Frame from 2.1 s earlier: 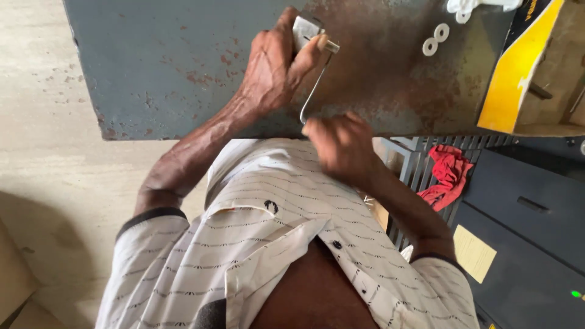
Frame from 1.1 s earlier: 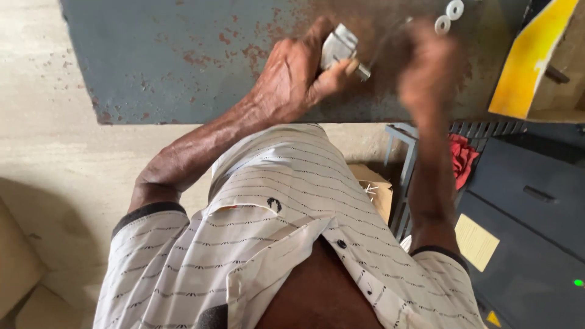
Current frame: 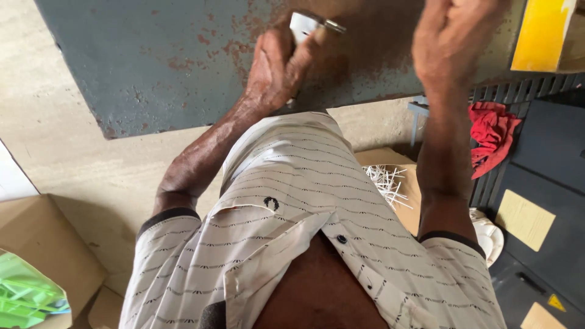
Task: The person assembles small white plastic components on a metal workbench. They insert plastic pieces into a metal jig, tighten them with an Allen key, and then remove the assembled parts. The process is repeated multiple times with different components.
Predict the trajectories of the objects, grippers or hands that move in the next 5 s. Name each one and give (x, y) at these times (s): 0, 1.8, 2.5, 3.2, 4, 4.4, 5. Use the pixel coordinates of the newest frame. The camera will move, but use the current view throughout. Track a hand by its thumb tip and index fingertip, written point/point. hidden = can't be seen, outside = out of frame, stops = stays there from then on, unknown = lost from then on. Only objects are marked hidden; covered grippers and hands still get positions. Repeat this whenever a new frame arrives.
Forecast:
three-hole metal jig block: (303, 32) (292, 57) (281, 62) (258, 67) (252, 62) stops
left hand: (314, 39)/(307, 34) (285, 35)/(291, 36) (276, 46)/(266, 39) (243, 55)/(246, 44) (228, 45)/(239, 41) stops
right hand: (453, 3)/(462, 0) outside (381, 16)/(382, 5) outside (447, 2)/outside outside outside

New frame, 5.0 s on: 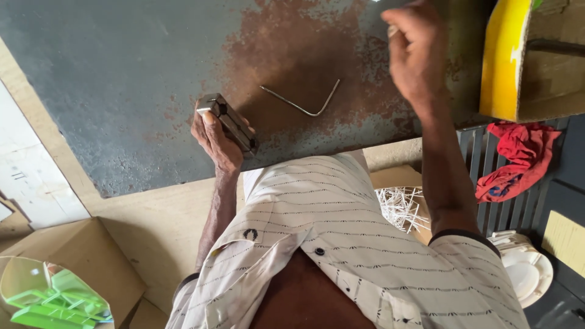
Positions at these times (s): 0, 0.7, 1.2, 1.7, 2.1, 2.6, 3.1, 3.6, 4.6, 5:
three-hole metal jig block: (229, 123) (231, 121) (244, 116) (237, 101) (237, 99) (252, 134) stops
left hand: (206, 116)/(219, 102) (207, 113)/(220, 100) (233, 103)/(234, 94) (251, 99)/(232, 101) (258, 113)/(231, 98) (243, 121)/(227, 105) (236, 110)/(214, 94) (221, 89)/(201, 83) (215, 99)/(194, 92) (214, 97)/(193, 90)

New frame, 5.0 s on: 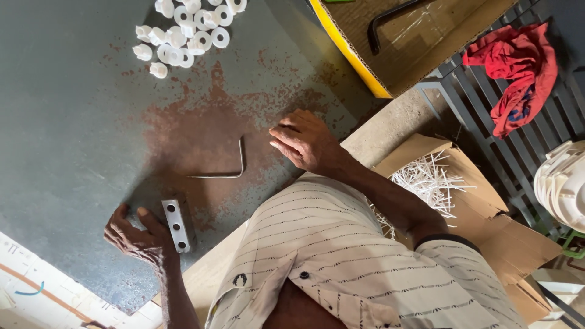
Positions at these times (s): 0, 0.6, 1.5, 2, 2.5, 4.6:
left hand: (139, 208)/(127, 209) (140, 207)/(129, 208) (134, 208)/(123, 209) (133, 206)/(122, 206) (147, 210)/(135, 196) outside
right hand: (273, 144)/(273, 133) (273, 142)/(273, 132) (275, 148)/(272, 139) (276, 134)/(275, 124) (278, 126)/(277, 117) (69, 157)/outside

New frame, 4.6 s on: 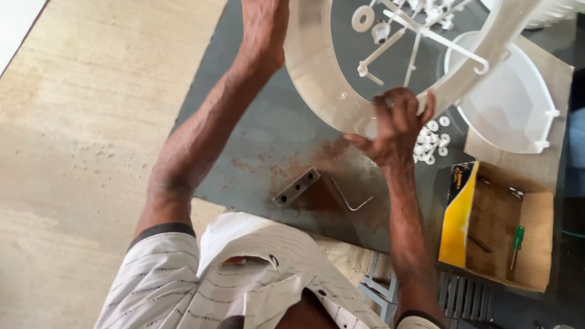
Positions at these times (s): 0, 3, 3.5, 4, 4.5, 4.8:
branched white plastic sprue: (422, 32) hidden (294, 179) (293, 198) (275, 147) (262, 145)
white plastic washer: hidden hidden (336, 181) (313, 207) (355, 210) (359, 200)
white plastic threaded plug: hidden hidden (318, 187) (306, 163) (294, 141) (281, 139)
right hand: (341, 131)/(378, 94) (357, 187)/(368, 179) (338, 185)/(342, 186) (310, 206)/(323, 198) (357, 213)/(355, 213) (343, 186)/(355, 174)

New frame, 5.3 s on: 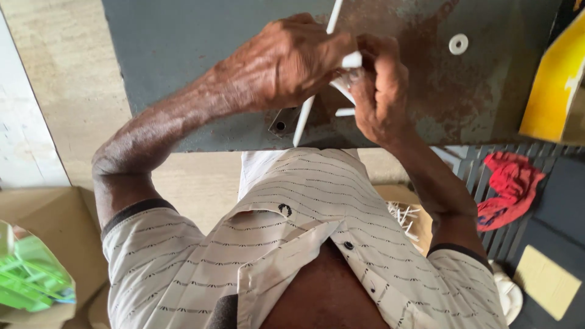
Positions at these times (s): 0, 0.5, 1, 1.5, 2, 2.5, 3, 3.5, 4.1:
branched white plastic sprue: (315, 87) (343, 92) (277, 29) (300, 58) (313, 60) (305, 80) (297, 86) (259, 36) (331, 60)
white plastic threaded plug: (352, 62) (397, 66) (431, 69) (445, 57) (460, 43) stops
white plastic washer: hidden hidden hidden hidden (302, 52) (297, 67) (290, 8) outside (370, 51)
white plastic threaded plug: hidden hidden hidden hidden hidden hidden (279, 56) (234, 21) (345, 75)
L-shaped white plastic runner piece: hidden hidden hidden (334, 46) (360, 65) (359, 88) (328, 89) outside outside
left hand: (337, 70)/(341, 47) (349, 111)/(348, 117) (256, 16)/(255, 10) (285, 23)/(281, 10) (307, 77)/(305, 48) (311, 68)/(319, 45) (310, 77)/(315, 66) (263, 16)/outside (346, 50)/(350, 11)
right hand: (353, 66)/(354, 48) (345, 124)/(345, 118) (422, 75)/(439, 70) (358, 65)/(367, 43) (367, 68)/(370, 52) (407, 76)/(370, 63) (330, 104)/(338, 90) outside (378, 3)/(372, 0)

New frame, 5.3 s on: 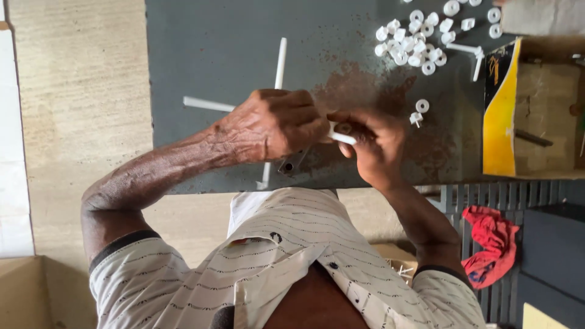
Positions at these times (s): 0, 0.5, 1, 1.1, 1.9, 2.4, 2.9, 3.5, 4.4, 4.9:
branched white plastic sprue: (277, 96) (215, 90) (245, 109) (252, 110) (308, 114) (262, 84) (301, 93) (305, 97) (251, 74) hidden
white plastic threaded plug: hidden (248, 91) hidden hidden hidden (389, 124) (403, 95) (403, 95) (403, 95) hidden
L-shaped white plastic runner piece: hidden (249, 114) (279, 131) (284, 134) (326, 158) (296, 110) (338, 99) (364, 77) hidden hidden
left hand: (322, 129)/(316, 122) (264, 74)/(255, 75) (275, 66)/(266, 45) (287, 82)/(272, 41) (323, 108)/(329, 88) (274, 66)/(268, 56) (311, 66)/(301, 32) (318, 96)/(306, 13) (245, 55)/outside (278, 72)/(260, 23)
right hand: (341, 129)/(337, 117) (371, 93)/(367, 89) (273, 104)/(282, 78) (277, 95)/(285, 76) (327, 120)/(337, 100) (377, 137)/(385, 137) (329, 121)/(341, 96) (377, 115)/(376, 102) unknown

